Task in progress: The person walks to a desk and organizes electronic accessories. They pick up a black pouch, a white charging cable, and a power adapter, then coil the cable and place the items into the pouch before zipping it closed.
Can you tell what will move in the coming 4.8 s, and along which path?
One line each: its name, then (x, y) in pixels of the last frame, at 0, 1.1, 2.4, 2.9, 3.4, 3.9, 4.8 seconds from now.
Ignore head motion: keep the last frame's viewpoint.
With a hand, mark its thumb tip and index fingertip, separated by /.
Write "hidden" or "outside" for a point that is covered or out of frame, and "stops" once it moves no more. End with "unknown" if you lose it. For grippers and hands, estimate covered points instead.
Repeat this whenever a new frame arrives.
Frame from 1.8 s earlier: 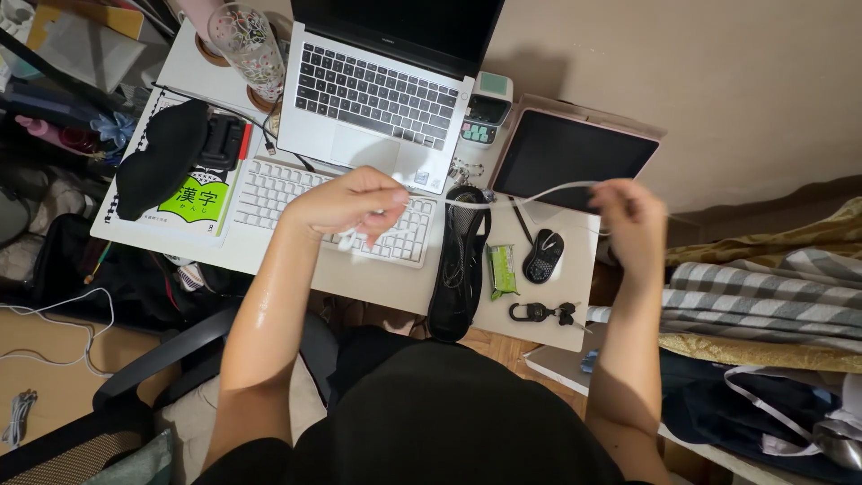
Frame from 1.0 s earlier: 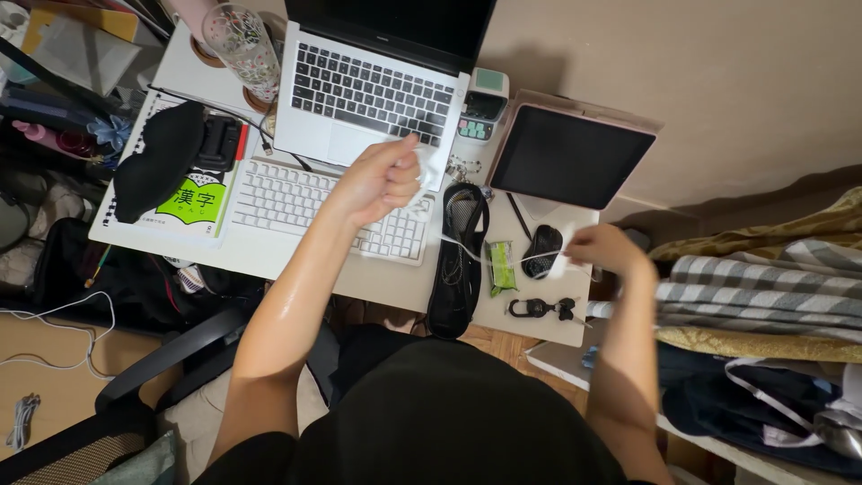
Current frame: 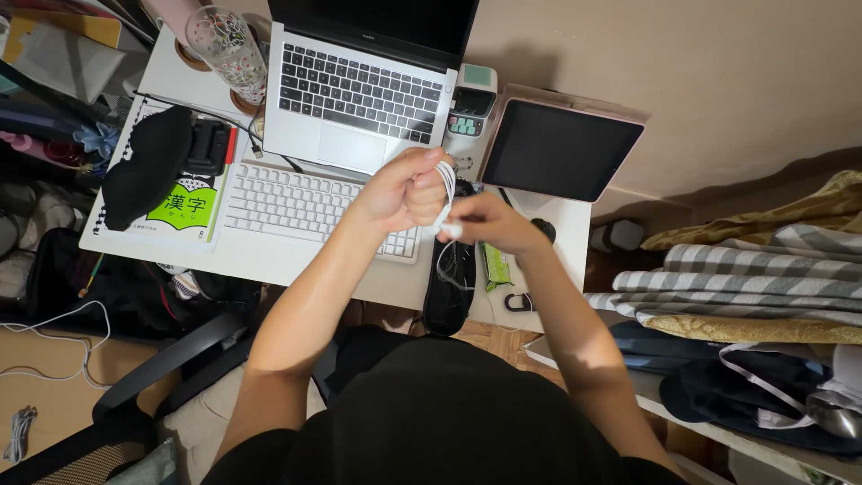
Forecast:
white wired earphones: (446, 195) (444, 180) (391, 150) (410, 232) (393, 219) (299, 190) (321, 187)
left hand: (435, 151)/(414, 184) (433, 148)/(466, 146) (288, 122)/(409, 89) (317, 157)/(449, 212) (349, 215)/(404, 204) (166, 239)/(269, 116) (256, 216)/(314, 145)
right hand: (454, 224)/(450, 226) (464, 184)/(452, 182) (397, 250)/(372, 248) (443, 184)/(436, 186) (432, 193)/(422, 199) (358, 277)/(351, 288) (351, 235)/(345, 237)

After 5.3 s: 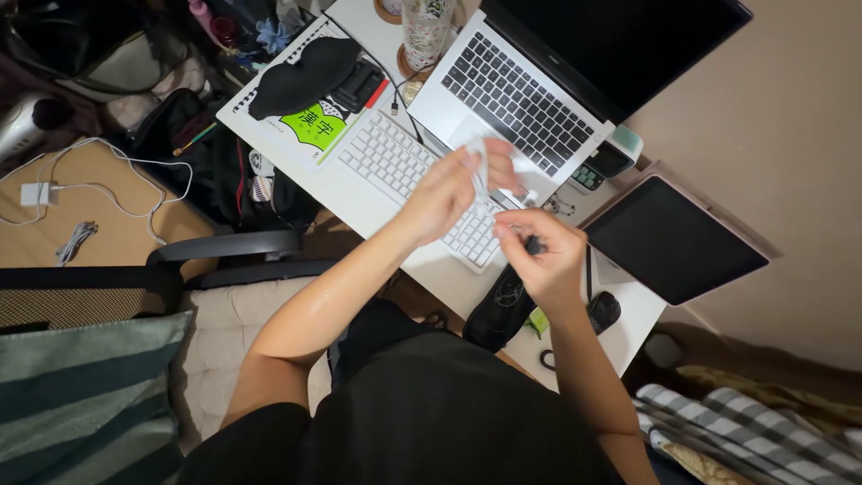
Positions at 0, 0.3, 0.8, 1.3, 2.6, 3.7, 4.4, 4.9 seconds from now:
white wired earphones: (480, 175) (497, 163) (506, 191) (504, 164) (476, 179) (420, 166) (515, 189) (546, 242)
left hand: (475, 154)/(511, 150) (464, 150)/(454, 176) (490, 177)/(477, 195) (488, 141)/(497, 147) (469, 166)/(476, 162) (407, 153)/(418, 155) (504, 167)/(505, 161) (546, 227)/(548, 230)
right hand: (497, 229)/(500, 215) (508, 224)/(509, 215) (501, 214)/(500, 206) (501, 203)/(508, 201) (502, 183)/(506, 168) (462, 132)/(456, 125) (506, 192)/(508, 175) (589, 234)/(584, 226)

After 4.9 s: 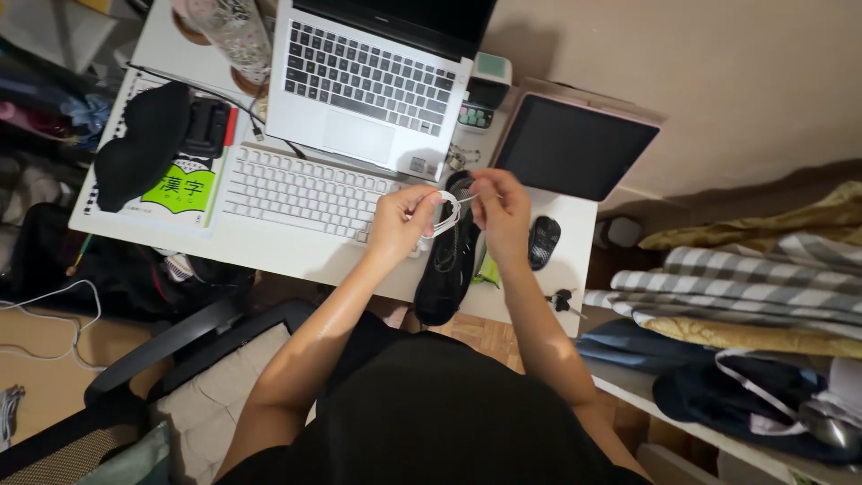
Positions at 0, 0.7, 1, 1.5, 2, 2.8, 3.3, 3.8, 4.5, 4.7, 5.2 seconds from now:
white wired earphones: (446, 212) (455, 229) (454, 245) (456, 234) (408, 201) (497, 97) (485, 111) (479, 165) (566, 105) (570, 105) (583, 102)
black stylus pen: (518, 204) (518, 204) (518, 204) (518, 204) (518, 204) (518, 204) (518, 204) (519, 202) (692, 129) (667, 118) (641, 115)
left hand: (438, 198)/(444, 199) (458, 219)/(460, 218) (458, 227)/(464, 226) (460, 241)/(453, 242) (416, 197)/(414, 220) (513, 97)/(507, 102) (497, 108)/(492, 112) (495, 170)/(481, 173) (574, 108)/(572, 101) (576, 112)/(575, 107) (589, 108)/(593, 98)
right hand: (481, 186)/(473, 180) (474, 232)/(470, 221) (466, 237)/(464, 229) (467, 223)/(465, 221) (512, 186)/(509, 177) (658, 114)/(648, 127) (641, 134)/(631, 129) (519, 214)/(526, 205) (663, 121)/(670, 123) (649, 110)/(654, 111) (623, 105)/(622, 119)

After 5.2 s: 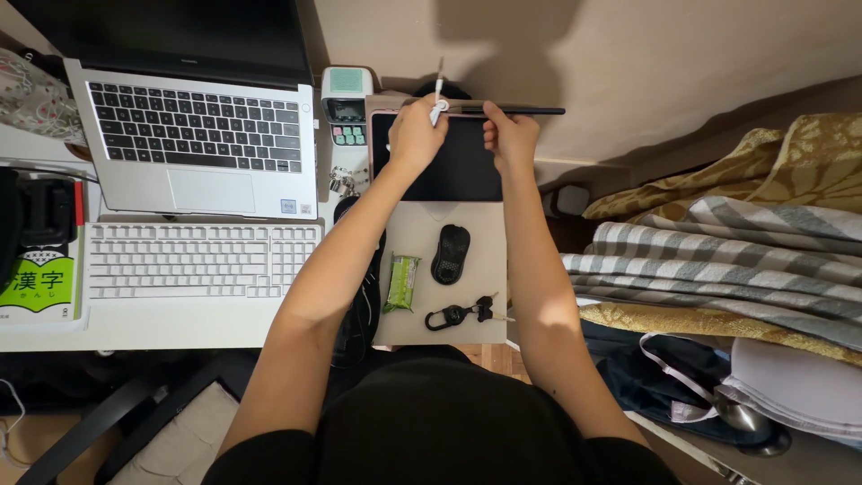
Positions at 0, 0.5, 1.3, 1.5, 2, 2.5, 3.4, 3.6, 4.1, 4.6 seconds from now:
white wired earphones: (438, 110) (478, 104) (365, 114) (362, 111) (363, 106) (386, 208) (403, 212) (404, 210) (382, 226) (339, 223)
black mesh zip pouch: (361, 296) (361, 296) (361, 296) (361, 296) (361, 296) (361, 296) (352, 268) (356, 266) (335, 281) (242, 309)
black stylus pen: (509, 109) (520, 109) (467, 106) stops
left hand: (445, 116)/(447, 104) (472, 107)/(470, 103) (385, 116)/(365, 105) (384, 115)/(363, 102) (382, 113)/(363, 105) (397, 217)/(350, 160) (359, 268)/(350, 268) (364, 273)/(352, 269) (324, 310)/(314, 295) (248, 320)/(229, 321)
right hand: (487, 102)/(491, 117) (539, 95)/(542, 101) (528, 115)/(527, 107) (532, 114)/(530, 104) (505, 110)/(501, 102) (385, 202)/(382, 195) (406, 196)/(408, 191) (403, 196)/(406, 191) (380, 212)/(378, 204) (344, 211)/(332, 203)

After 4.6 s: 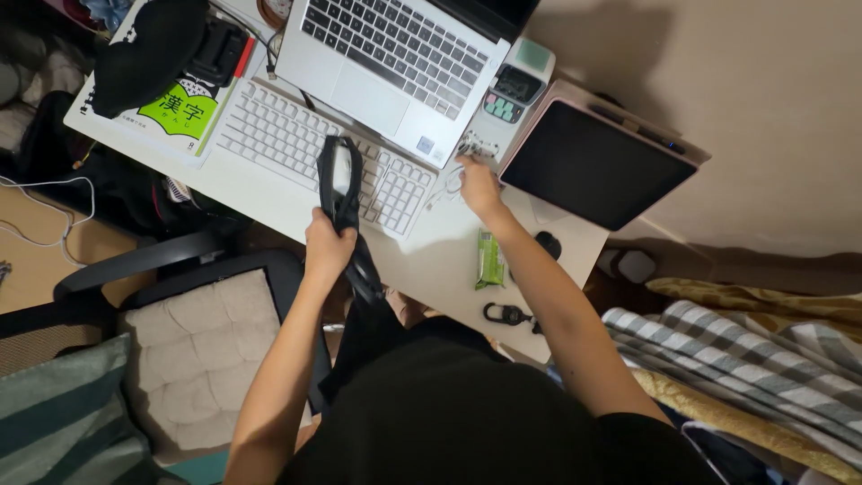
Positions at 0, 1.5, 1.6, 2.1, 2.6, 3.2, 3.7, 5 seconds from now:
black mesh zip pouch: (346, 216) (327, 162) (321, 157) (324, 147) (313, 159) (299, 150) (321, 161) (453, 267)
white charging cable: hidden hidden hidden (311, 155) (311, 170) (302, 158) (326, 139) (555, 254)
left hand: (346, 228)/(329, 220) (328, 176)/(335, 146) (325, 170)/(333, 145) (282, 156)/(286, 134) (300, 170)/(308, 137) (298, 176)/(300, 149) (315, 179)/(310, 163) (471, 260)/(466, 190)
right hand: (464, 173)/(457, 161) (326, 157)/(341, 144) (326, 155)/(343, 140) (382, 158)/(371, 154) (328, 165)/(341, 150) (304, 174)/(313, 168) (348, 127)/(345, 139) (604, 240)/(582, 247)

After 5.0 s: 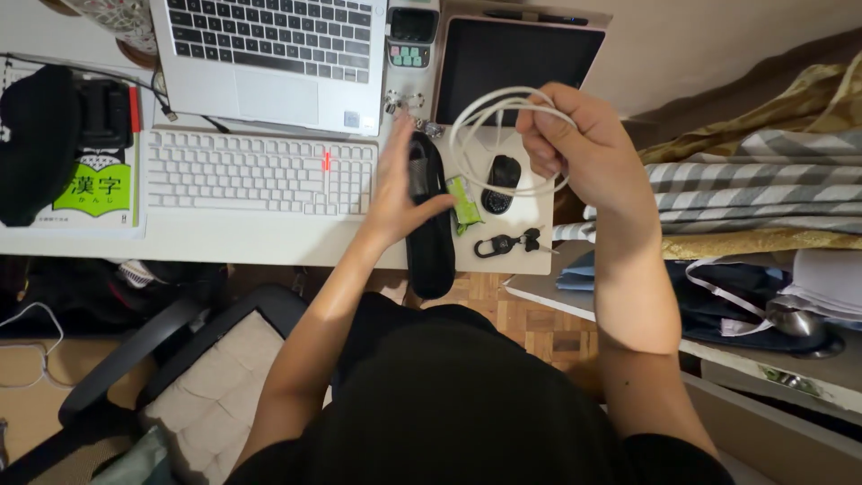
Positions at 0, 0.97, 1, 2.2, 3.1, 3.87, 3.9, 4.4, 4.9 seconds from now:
white charging cable: (509, 141) (450, 183) (450, 176) (433, 152) (528, 242) (498, 197) (499, 200) (457, 180) (429, 163)
left hand: (442, 199)/(408, 135) (426, 66)/(449, 68) (422, 92)/(440, 91) (238, 109)/(279, 116) (486, 227)/(482, 210) (451, 199)/(432, 206) (453, 204)/(433, 209) (435, 202)/(447, 207) (414, 155)/(437, 132)
right hand: (546, 106)/(530, 124) (509, 234)/(496, 233) (527, 227)/(514, 225) (527, 181)/(518, 191) (541, 193)/(537, 216) (582, 199)/(572, 205) (588, 197)/(576, 202) (609, 134)/(588, 143) (472, 250)/(463, 243)

